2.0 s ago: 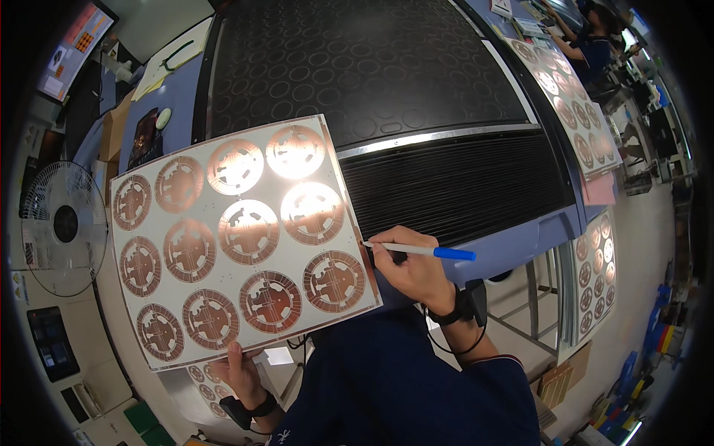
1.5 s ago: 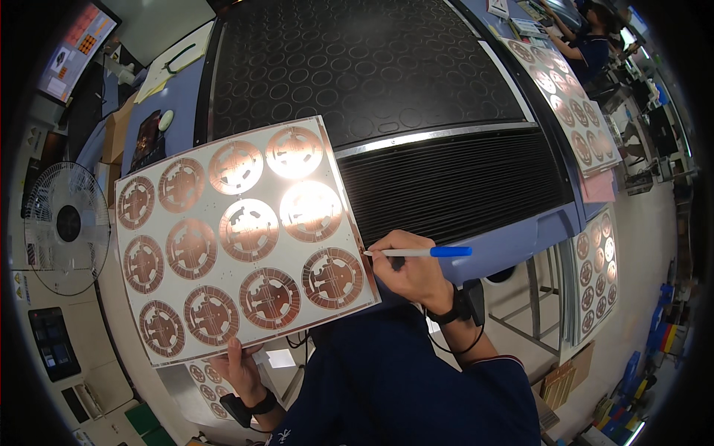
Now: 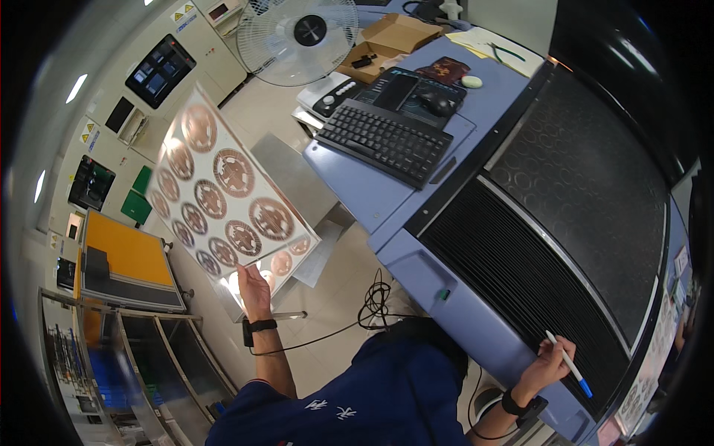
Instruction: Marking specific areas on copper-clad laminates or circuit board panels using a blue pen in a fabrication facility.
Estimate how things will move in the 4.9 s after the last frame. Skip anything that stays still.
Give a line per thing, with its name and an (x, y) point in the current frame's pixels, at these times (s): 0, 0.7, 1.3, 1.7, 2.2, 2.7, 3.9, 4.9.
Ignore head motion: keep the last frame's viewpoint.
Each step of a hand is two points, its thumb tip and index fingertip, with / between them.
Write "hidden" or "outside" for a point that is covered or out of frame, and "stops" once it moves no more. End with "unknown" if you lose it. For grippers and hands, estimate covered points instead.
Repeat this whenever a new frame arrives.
white pen with blue cap: (569, 363) outside outside outside outside outside (654, 369) (569, 287)
copper-patterned circuit panel: (221, 195) (250, 250) hidden hidden hidden (251, 254) stops
copper-patterned circuit panel: outside outside outside outside outside hidden (623, 234) (580, 184)
left hand: (239, 266)/(242, 256) (271, 288)/(272, 287) (297, 175)/(297, 168) (361, 170)/(377, 176) (452, 338)/(472, 313) (577, 443)/(599, 409) (515, 127)/(549, 150) (482, 212)/(485, 177)
right hand: (561, 341)/(557, 339) outside outside outside outside outside (667, 325)/(665, 304) (570, 277)/(587, 268)

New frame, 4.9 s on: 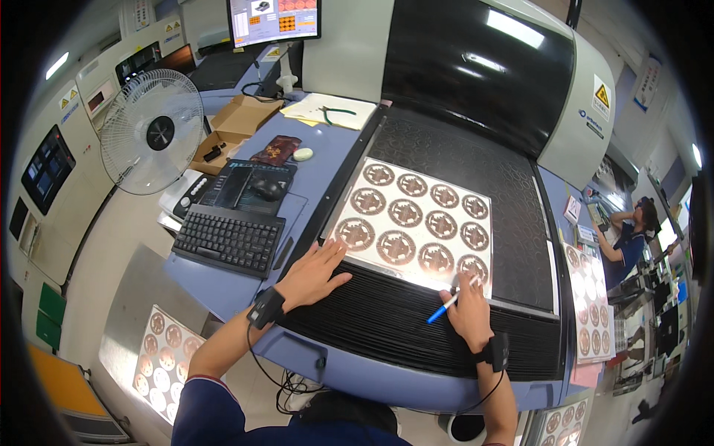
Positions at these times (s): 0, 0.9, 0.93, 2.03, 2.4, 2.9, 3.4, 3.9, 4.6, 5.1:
white pen with blue cap: (451, 301) (450, 298) (442, 296) (382, 301) (385, 309) (388, 313) (394, 303) (418, 301) (433, 310) (423, 296)
left hand: (346, 276)/(341, 246) (273, 258)/(270, 248) (287, 259)/(284, 248) (367, 289)/(371, 279) (363, 292)/(367, 284) (369, 308)/(376, 296) (373, 302)/(380, 295) (366, 356)/(385, 330) unknown
right hand: (448, 294)/(462, 280) (449, 289)/(460, 282) (445, 284)/(455, 280) (381, 291)/(386, 291) (383, 293)/(387, 295) (382, 303)/(387, 301) (384, 301)/(390, 297) (412, 283)/(414, 276) (423, 285)/(423, 283) (411, 268)/(409, 267)

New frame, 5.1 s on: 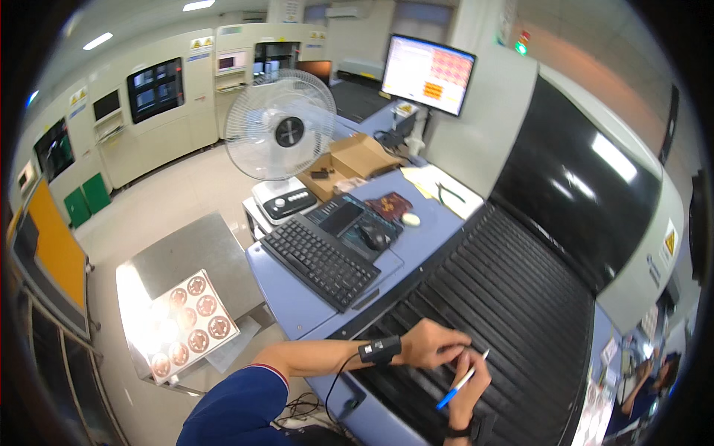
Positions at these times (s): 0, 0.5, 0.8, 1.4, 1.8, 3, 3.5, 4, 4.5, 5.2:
white pen with blue cap: (463, 380) (451, 386) (465, 384) (463, 390) (465, 381) (469, 383) (462, 389) (456, 388) (479, 377) (455, 403)
copper-patterned circuit panel: hidden hidden hidden hidden hidden hidden hidden (535, 250) (535, 250) (483, 324)
left hand: (456, 353)/(464, 344) (449, 360)/(455, 352) (455, 354)/(458, 347) (454, 362)/(453, 355) (453, 364)/(453, 355) (453, 364)/(454, 356) (452, 359)/(449, 351) (437, 344)/(436, 340) (419, 309)/(419, 286) (413, 345)/(408, 299)
right hand: (465, 353)/(462, 352) (455, 362)/(456, 357) (463, 359)/(467, 350) (456, 361)/(465, 355) (454, 360)/(461, 356) (456, 364)/(462, 359) (458, 365)/(463, 356) (461, 369)/(463, 364) (488, 362)/(492, 356) (461, 389)/(483, 373)

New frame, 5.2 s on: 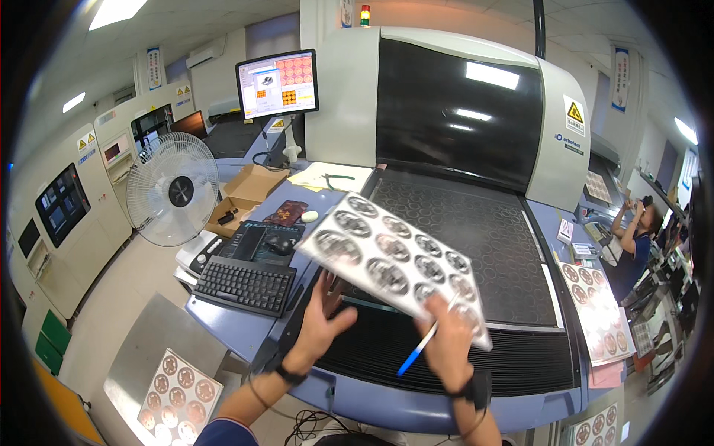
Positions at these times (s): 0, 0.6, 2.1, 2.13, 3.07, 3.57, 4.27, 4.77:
white pen with blue cap: (423, 343) (479, 389) (478, 402) (481, 399) (501, 390) outside outside hidden
copper-patterned circuit panel: (399, 261) (353, 328) (346, 328) (344, 329) (178, 403) (174, 404) hidden hidden
copper-patterned circuit panel: (597, 429) (597, 429) (597, 429) (597, 429) hidden hidden outside hidden
left hand: (344, 308)/(325, 273) (257, 363)/(252, 347) (248, 364)/(240, 346) (247, 364)/(239, 346) (188, 445)/(190, 442) outside/(193, 441) (198, 357)/(195, 349) (292, 378)/(297, 355)
right hand: (421, 329)/(431, 305) (450, 379)/(448, 377) (446, 393)/(447, 394) (447, 392)/(447, 393) (492, 378)/(488, 380) (581, 429)/(587, 431) outside unknown

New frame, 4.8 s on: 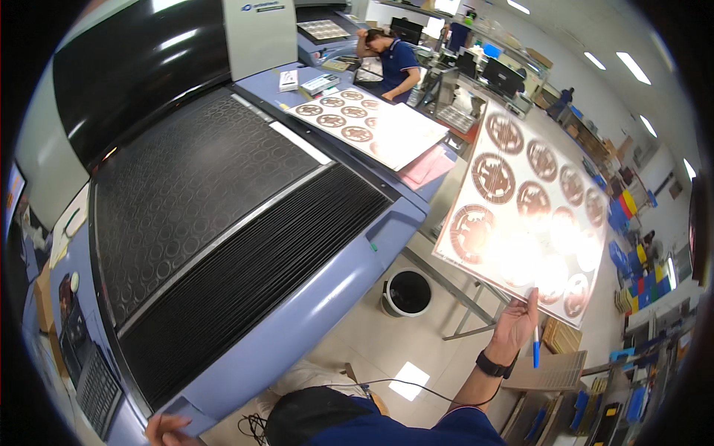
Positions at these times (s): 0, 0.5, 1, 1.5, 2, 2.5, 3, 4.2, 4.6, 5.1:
white pen with blue cap: (535, 337) (405, 342) (372, 258) (296, 165) (240, 236) (225, 254) (226, 243) (229, 250) (219, 250) (206, 326)
copper-patterned circuit panel: (530, 212) (186, 253) (132, 288) (140, 232) (140, 233) (135, 244) (142, 241) (149, 238) (144, 240) (131, 216)
left hand: (167, 438)/(153, 415) (129, 378)/(141, 350) (116, 422)/(120, 404) (85, 283)/(103, 267) (158, 306)/(140, 288) (152, 322)/(136, 304) (150, 321)/(136, 302) (110, 393)/(93, 390) (105, 381)/(101, 377) (191, 336)/(189, 331)
right hand: (531, 293)/(531, 283) (383, 308)/(361, 285) (321, 220)/(296, 236) (264, 165)/(249, 176) (223, 233)/(226, 220) (211, 251)/(215, 231) (217, 242)/(221, 225) (220, 244)/(221, 226) (206, 245)/(204, 226) (179, 315)/(173, 305)

